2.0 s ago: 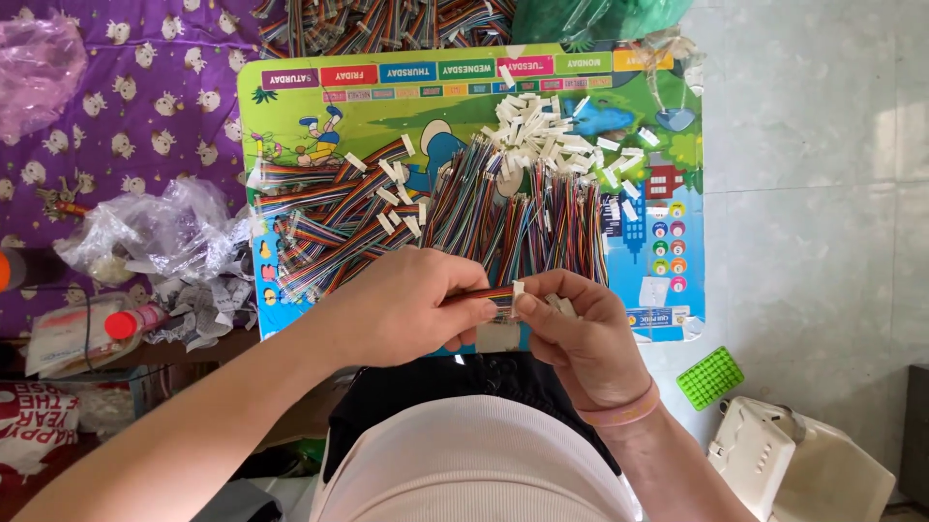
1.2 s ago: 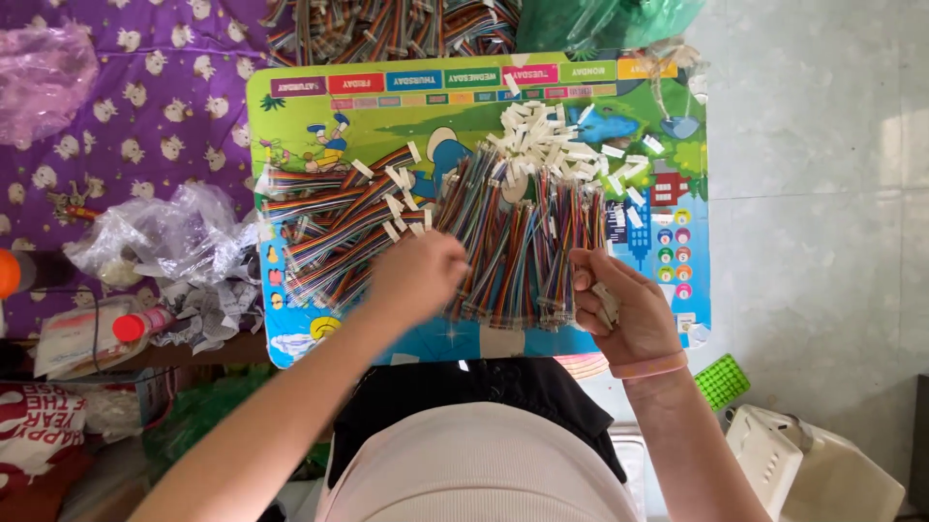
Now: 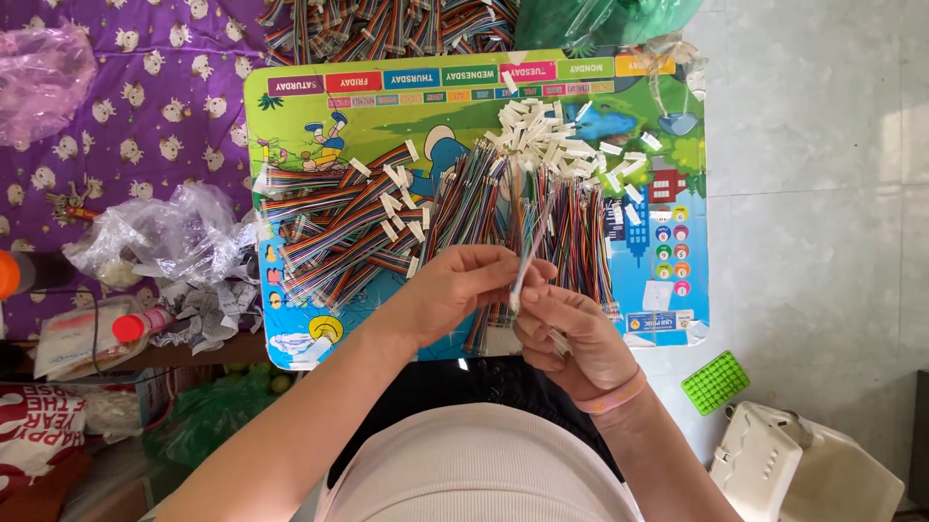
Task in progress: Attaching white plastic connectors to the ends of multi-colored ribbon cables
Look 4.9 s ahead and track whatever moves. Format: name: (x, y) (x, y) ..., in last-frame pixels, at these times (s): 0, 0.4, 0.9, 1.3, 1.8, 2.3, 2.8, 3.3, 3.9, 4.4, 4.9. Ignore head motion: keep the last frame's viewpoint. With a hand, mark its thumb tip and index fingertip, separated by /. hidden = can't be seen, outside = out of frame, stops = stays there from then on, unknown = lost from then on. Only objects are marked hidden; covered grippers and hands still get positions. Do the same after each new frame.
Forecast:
rainbow ribbon cable: (531, 246) (540, 203) (481, 254) (476, 327) (464, 342) (462, 345) (451, 331) (438, 346) (433, 349) (433, 354) (430, 347)
handful of white plastic connectors: (557, 339) hidden hidden hidden (575, 307) (572, 305) (564, 299) (561, 321) (553, 309) (564, 322) (588, 345)
white plastic connector: hidden hidden hidden hidden hidden hidden hidden (526, 298) (513, 294) (512, 314) (529, 323)
left hand: (527, 258)/(544, 281) (533, 288)/(545, 290) (479, 185)/(500, 183) (532, 280)/(539, 281) (530, 287)/(535, 287) (534, 297)/(539, 299) (519, 287)/(518, 296) (512, 316)/(514, 328) (503, 331)/(506, 340) (516, 344)/(513, 355) (502, 344)/(502, 354)
right hand: (524, 292)/(522, 308) (523, 305)/(516, 321) (503, 338)/(522, 370) (547, 242)/(535, 269) (546, 251)/(525, 258) (543, 246)/(542, 286) (559, 251)/(518, 236) (533, 288)/(516, 275) (526, 305)/(513, 278) (522, 334)/(512, 316) (544, 337)/(531, 315)

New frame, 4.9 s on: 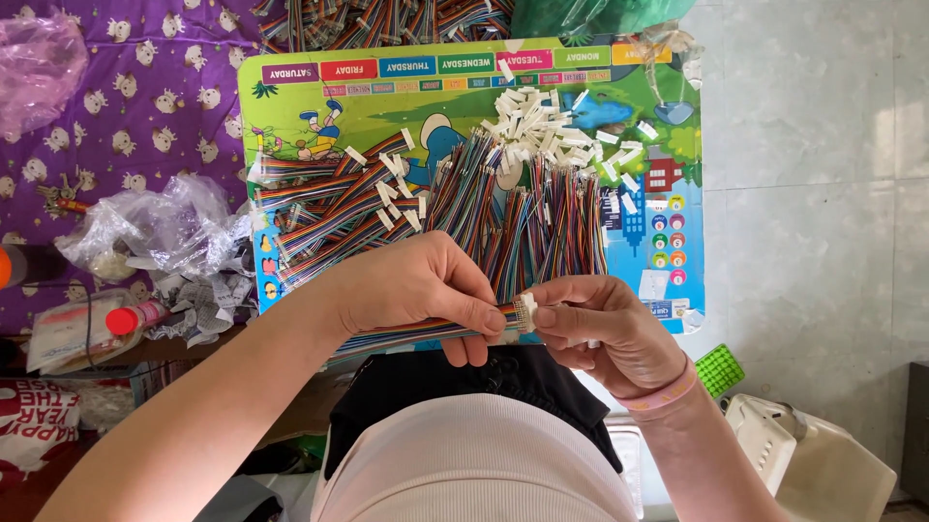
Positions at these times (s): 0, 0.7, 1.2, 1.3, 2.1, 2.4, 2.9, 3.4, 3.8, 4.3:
rainbow ribbon cable: (428, 332) (425, 334) (424, 337) (424, 340) (435, 326) (429, 327) (471, 295) (311, 204) stops
rainbow ribbon cable: hidden hidden hidden hidden hidden hidden hidden hidden (507, 252) (507, 228)
handful of white plastic connectors: (586, 331) (578, 332) (579, 312) (572, 310) (566, 316) (555, 317) (550, 308) (563, 326) (547, 349) (569, 339)
white plastic connector: (527, 309) (532, 320) (526, 314) (526, 313) (518, 313) (513, 311) (509, 290) (339, 152) stops
left hand: (500, 328)/(501, 338) (502, 331)/(506, 343) (498, 330)/(504, 345) (501, 330)/(504, 347) (489, 324)/(487, 351) (490, 320)/(481, 352) (492, 296)/(470, 320) (465, 280)/(456, 286) (502, 275)/(498, 283) (511, 273)/(542, 271)
right hand: (542, 324)/(530, 301) (540, 329)/(528, 314) (529, 325)/(523, 312) (532, 322)/(526, 314) (518, 324)/(519, 315) (513, 320)/(511, 314) (509, 303)/(508, 297) (540, 279)/(529, 291) (509, 306)/(493, 329) (527, 301)/(513, 304)

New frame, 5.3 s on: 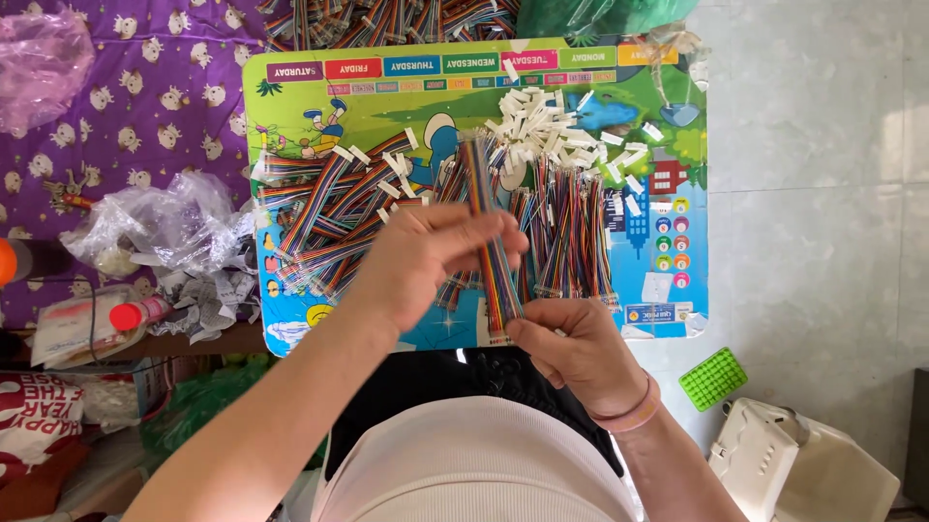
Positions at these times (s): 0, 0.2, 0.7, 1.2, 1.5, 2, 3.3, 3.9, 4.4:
rainbow ribbon cable: (489, 244) (484, 258) (486, 325) (479, 324) (464, 295) (458, 341) (432, 329) stops
handful of white plastic connectors: hidden hidden (574, 321) (571, 313) (563, 305) (551, 336) (591, 352) (578, 326) (571, 317)
left hand: (503, 222)/(519, 226) (482, 166)/(503, 169) (538, 284)/(534, 301) (534, 288)/(530, 295) (500, 256)/(513, 266) (520, 328)/(520, 338) (509, 332)/(509, 341) (506, 331)/(507, 341) (507, 320)/(503, 344)
right hand: (514, 329)/(510, 342) (513, 348)/(502, 352) (560, 245)/(522, 261) (556, 253)/(534, 254) (553, 281)/(522, 249) (530, 307)/(515, 284) (540, 328)/(521, 304) (534, 326)/(520, 309) (524, 324)/(521, 311)

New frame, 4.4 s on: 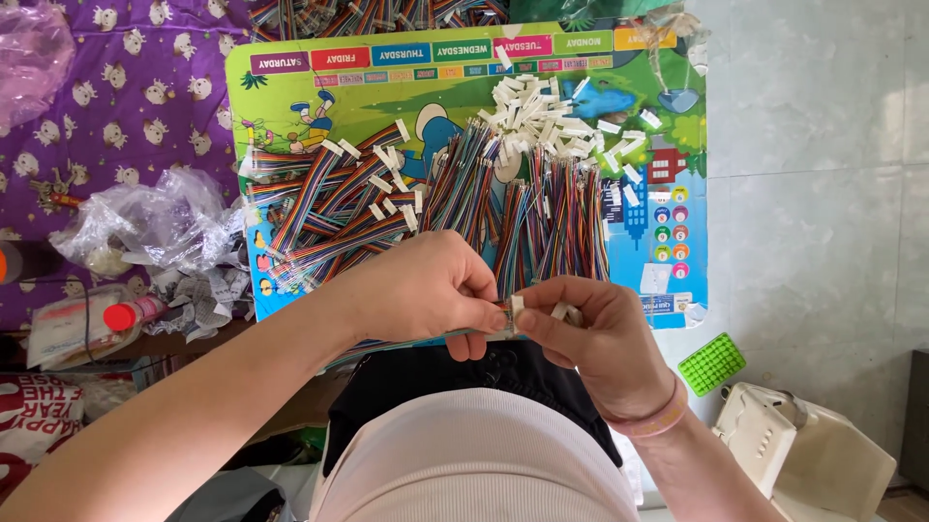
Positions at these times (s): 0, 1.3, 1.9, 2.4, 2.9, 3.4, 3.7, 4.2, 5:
rainbow ribbon cable: (421, 338) (420, 322) (462, 292) (335, 193) stops
rainbow ribbon cable: hidden hidden hidden hidden (505, 218) (515, 185) (486, 195) (474, 243) (464, 328)
handful of white plastic connectors: (566, 313) (553, 304) (554, 301) (569, 305) (549, 325) hidden hidden hidden hidden
white plastic connector: (515, 310) (508, 297) (508, 285) (387, 150) stops
left hand: (500, 319)/(497, 345) (492, 309)/(493, 334) (496, 298)/(481, 332) (463, 274)/(434, 277) (491, 256)/(513, 259) (517, 274)/(527, 271) (516, 257)/(525, 263) (473, 150)/(491, 153) (532, 280)/(538, 282)
right hand: (518, 321)/(515, 308) (505, 309)/(505, 300) (507, 294)/(507, 282) (548, 252)/(531, 244) (508, 285)/(502, 300) (516, 293)/(509, 311) (509, 291)/(497, 295) (500, 334)/(498, 357) (527, 238)/(508, 241)

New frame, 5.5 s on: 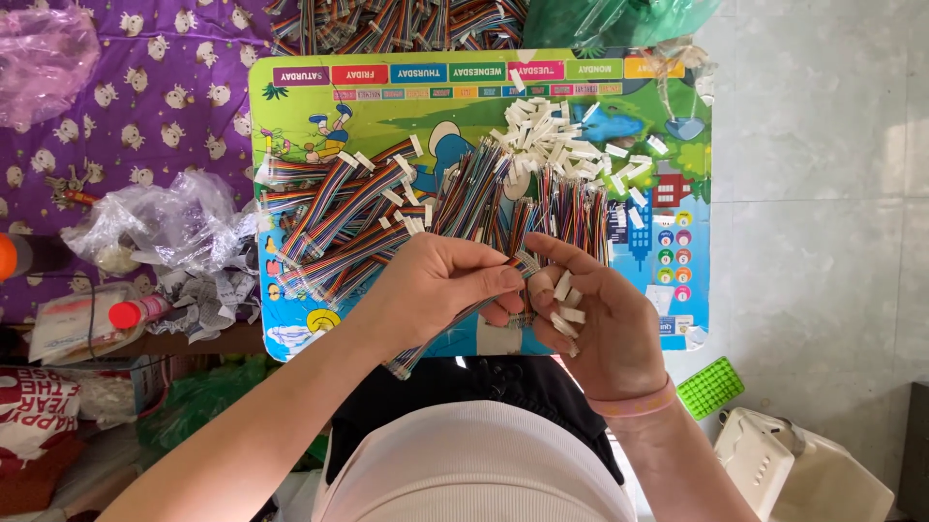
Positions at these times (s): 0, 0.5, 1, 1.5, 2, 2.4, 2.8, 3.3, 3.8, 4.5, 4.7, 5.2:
rainbow ribbon cable: (462, 313) (457, 347) (446, 355) (444, 346) (430, 342) (434, 354) (437, 350) (480, 314) (420, 298) (347, 219) stops
handful of white plastic connectors: (566, 307) (562, 340) (570, 327) (594, 356) (586, 331) (575, 326) (567, 336) (566, 322) hidden hidden hidden (548, 317)
white plastic connector: hidden (528, 297) (529, 315) (538, 331) (534, 332) (529, 325) (521, 333) (528, 316) (480, 282) (410, 202) stops
left hand: (516, 279)/(524, 288) (524, 326)/(529, 335) (530, 352)/(529, 361) (513, 347)/(512, 357) (509, 336)/(516, 354) (507, 333)/(511, 359) (490, 338)/(490, 372) (499, 320)/(480, 347) (464, 295)/(456, 315) (460, 289)/(445, 305) (472, 270)/(450, 269) (497, 243)/(505, 258)
right hand: (571, 284)/(526, 241) (534, 308)/(526, 280) (541, 330)/(524, 320) (546, 341)/(526, 317) (540, 337)/(524, 316) (526, 331)/(521, 318) (514, 332)/(509, 324) (522, 321)/(518, 313) (511, 296)/(505, 298) (523, 292)/(509, 295) (508, 304)/(499, 303) (529, 270)/(508, 278)

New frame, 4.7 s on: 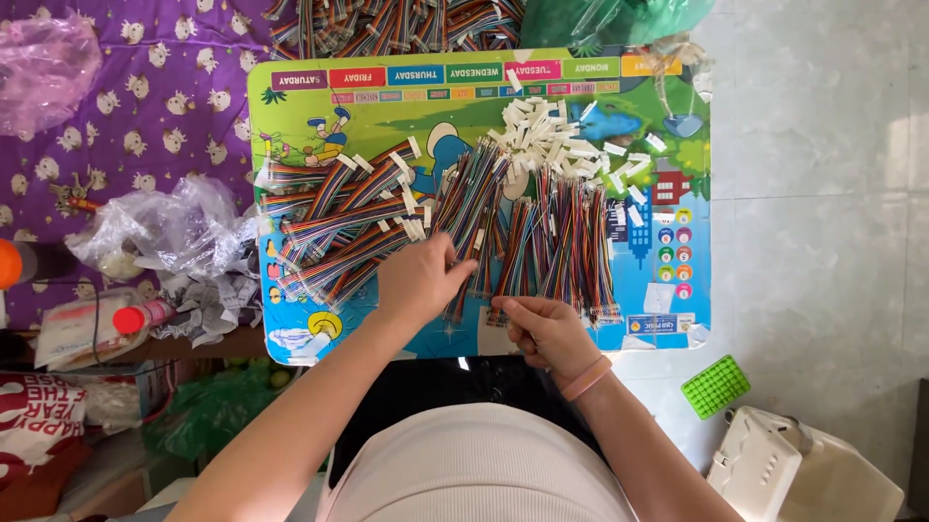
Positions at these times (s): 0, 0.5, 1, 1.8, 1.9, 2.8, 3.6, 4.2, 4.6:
rainbow ribbon cable: hidden (503, 214) (529, 213) (480, 331) (479, 345) (469, 352) (444, 354) (442, 355) (438, 346)
handful of white plastic connectors: hidden (547, 314) (549, 313) (551, 310) (551, 310) (561, 323) (566, 327) (554, 334) (579, 351)
white plastic connector: hidden hidden hidden hidden hidden hidden hidden (507, 301) (528, 326)
left hand: (472, 269)/(449, 268) (495, 240)/(503, 256) (540, 288)/(545, 284) (543, 275)/(545, 284) (541, 292)/(536, 301) (539, 297)/(538, 315) (525, 332)/(518, 347) (518, 333)/(519, 344) (507, 352)/(505, 357)
right hand: (508, 302)/(499, 301) (528, 267)/(507, 276) (528, 300)/(514, 306) (560, 256)/(543, 299) (552, 248)/(528, 255) (539, 268)/(523, 272) (542, 300)/(516, 269) (526, 321)/(506, 294) (533, 337)/(520, 316)

